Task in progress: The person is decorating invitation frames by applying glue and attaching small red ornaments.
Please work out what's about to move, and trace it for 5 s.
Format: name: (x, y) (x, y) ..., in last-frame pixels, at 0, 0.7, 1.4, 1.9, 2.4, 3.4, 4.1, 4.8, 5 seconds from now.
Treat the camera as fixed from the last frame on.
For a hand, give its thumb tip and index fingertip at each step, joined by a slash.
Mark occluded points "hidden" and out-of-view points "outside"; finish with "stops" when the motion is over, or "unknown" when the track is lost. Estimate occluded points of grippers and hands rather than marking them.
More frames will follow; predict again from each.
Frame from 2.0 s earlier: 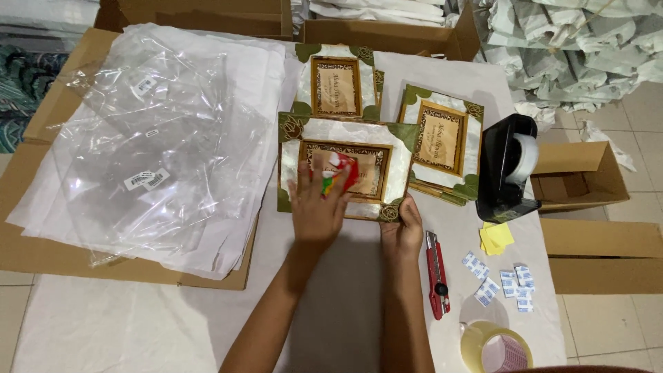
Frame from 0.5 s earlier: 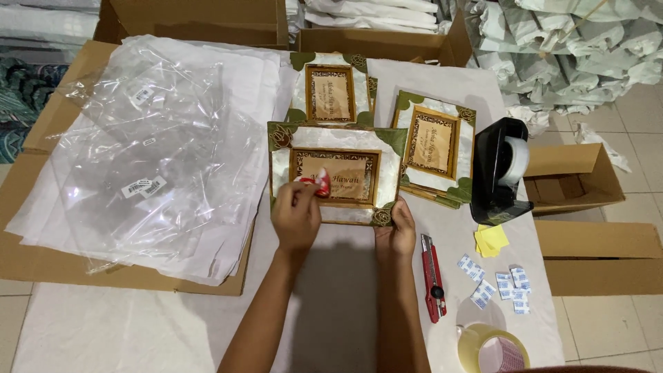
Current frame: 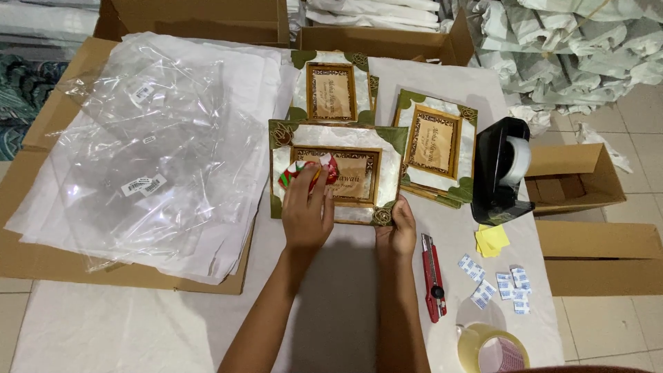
red multicolored cloth: (313, 172) (339, 178) (332, 185) (320, 180) (319, 172) (327, 174) (360, 197) (346, 188) (347, 189)
green and white photo frame: (337, 174) (332, 175) (318, 181) (318, 183) (335, 176) (331, 175) (342, 168) (421, 138) (433, 140)
left hand: (327, 191)/(326, 168) (361, 215)/(366, 188) (348, 200)/(354, 179) (327, 194)/(328, 170) (306, 184)/(310, 168) (330, 189)/(324, 161) (354, 209)/(357, 197) (333, 196)/(336, 191) (334, 195)/(337, 191)
right hand: (401, 201)/(390, 193) (399, 199)/(388, 189) (391, 198)/(377, 190) (392, 198)/(378, 188) (401, 199)/(390, 190) (400, 200)/(388, 192) (407, 201)/(397, 189) (441, 201)/(435, 195) (433, 204)/(437, 195)

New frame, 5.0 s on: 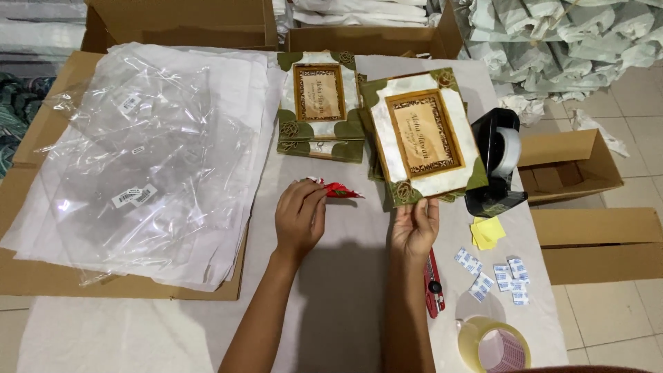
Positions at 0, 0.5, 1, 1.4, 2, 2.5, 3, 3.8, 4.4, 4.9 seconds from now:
red multicolored cloth: (336, 190) (338, 191) (313, 213) (307, 207) (312, 207) stops
left hand: (323, 196)/(326, 191) (324, 195)/(328, 192) (306, 200)/(306, 220) (312, 195)/(304, 216) (309, 201)/(309, 210) (308, 202)/(308, 192) (312, 201)/(312, 194) stops
right hand: (425, 199)/(429, 191) (413, 195)/(406, 195) (408, 203)/(387, 217) (342, 205)/(340, 195) (332, 214)/(333, 190) (327, 217)/(333, 191) stops

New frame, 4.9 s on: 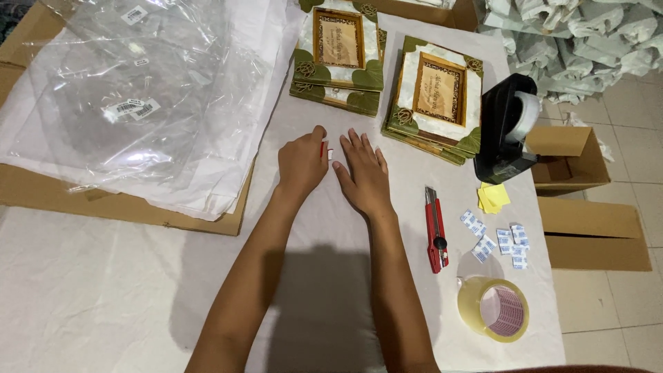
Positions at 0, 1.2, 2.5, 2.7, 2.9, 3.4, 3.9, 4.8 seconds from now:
left hand: (324, 144)/(322, 139) (325, 145)/(324, 140) (323, 145)/(324, 139) (323, 187)/(328, 181) (324, 214)/(333, 207) (315, 199)/(322, 199) (261, 232)/(269, 234) (223, 356)/(236, 361)

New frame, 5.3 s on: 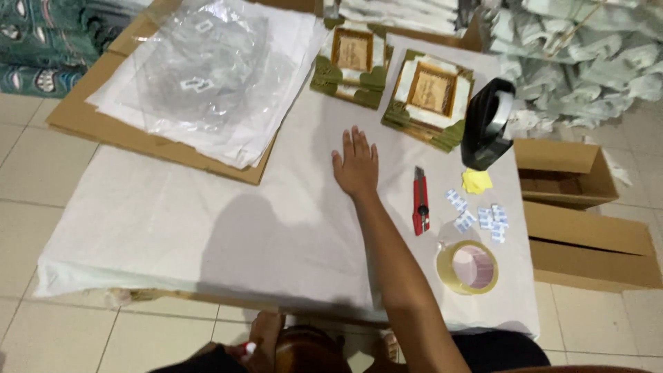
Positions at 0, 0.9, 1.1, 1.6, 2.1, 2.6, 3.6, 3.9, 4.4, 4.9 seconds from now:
red multicolored cloth: (245, 351) (289, 240) (297, 238) (303, 237) (299, 252) (299, 294) (305, 267) (303, 266) (309, 273) (292, 217)
green and white photo frame: (351, 52) (351, 52) (351, 52) (351, 52) (351, 52) (351, 52) (349, 62) (343, 80) (331, 113) (333, 133)
stack of green and white photo frames: (346, 92) (346, 92) (346, 92) (346, 92) (346, 92) (346, 92) (323, 93) (314, 108) (298, 142) (321, 93)
left hand: (277, 303)/(286, 323) (297, 236)/(282, 250) (301, 235)/(289, 244) (299, 242)/(294, 240) (301, 248)/(282, 262) (300, 307)/(297, 284) (307, 286)/(285, 263) (306, 287)/(284, 261) (311, 286)/(291, 264) (301, 206)/(306, 218)
right hand: (334, 152)/(345, 135) (550, 289)/(542, 296) (538, 338)/(522, 334) (437, 359)/(382, 343) (370, 329)/(351, 337) (338, 125)/(340, 111) (338, 104)/(335, 80) (334, 120)/(328, 99) (324, 156)/(321, 137) (325, 171)/(319, 152)

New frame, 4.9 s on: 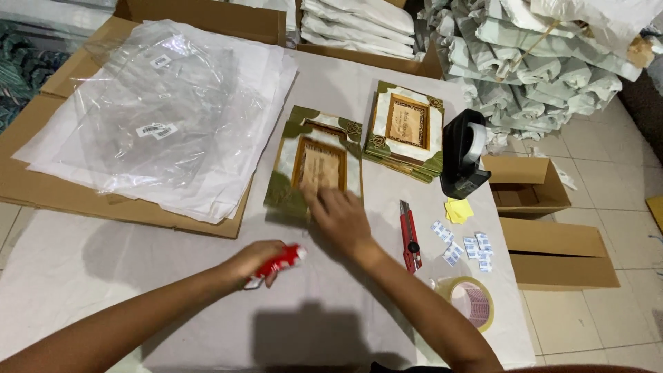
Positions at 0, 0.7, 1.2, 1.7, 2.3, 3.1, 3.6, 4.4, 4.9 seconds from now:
red multicolored cloth: (278, 262) (258, 243) (302, 236) (311, 196) (278, 230) (293, 224) (276, 217) (279, 235) (294, 225)
green and white photo frame: (318, 171) (318, 215) (324, 219) (322, 236) stops
left hand: (287, 250)/(293, 260) (278, 247)/(269, 252) (293, 221)/(307, 229) (278, 218)/(266, 203) (281, 248)/(280, 205) (278, 252)/(280, 205) (275, 252)/(279, 206) (279, 251)/(273, 202) (280, 248)/(275, 201)
right hand: (311, 211)/(304, 191) (311, 277)/(306, 247) (304, 252)/(304, 235) (330, 196)/(323, 183) (289, 232)/(282, 223) (295, 215)/(285, 211) (290, 225)/(280, 218) (287, 235)/(284, 233) (303, 225)/(292, 220)

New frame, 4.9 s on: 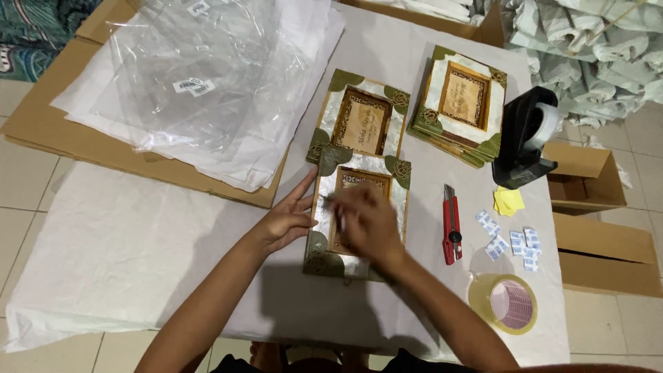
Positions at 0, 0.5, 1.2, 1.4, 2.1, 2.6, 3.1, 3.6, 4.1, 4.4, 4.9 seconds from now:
red multicolored cloth: (334, 204) (321, 170) (324, 162) (325, 159) (322, 194) (320, 219) (319, 193) (320, 208) (311, 222) (318, 220) (317, 205)
left hand: (314, 225)/(312, 174) (316, 223)/(313, 177) (316, 224)/(315, 173) (316, 225)/(314, 174) (316, 226)/(315, 176) (301, 210)/(318, 174) (305, 204)/(316, 176) (310, 202)/(316, 177) (310, 196)/(315, 175) (313, 207)/(316, 176) (311, 212)/(314, 181)
right hand: (343, 205)/(331, 198) (332, 173)/(326, 168) (334, 184)/(328, 175) (333, 170)/(326, 166) (333, 168)/(322, 164) (330, 229)/(316, 231) (330, 203)/(321, 202) (332, 209)/(321, 206) (321, 228)/(313, 224) (331, 220)/(325, 222) (327, 210)/(320, 206)

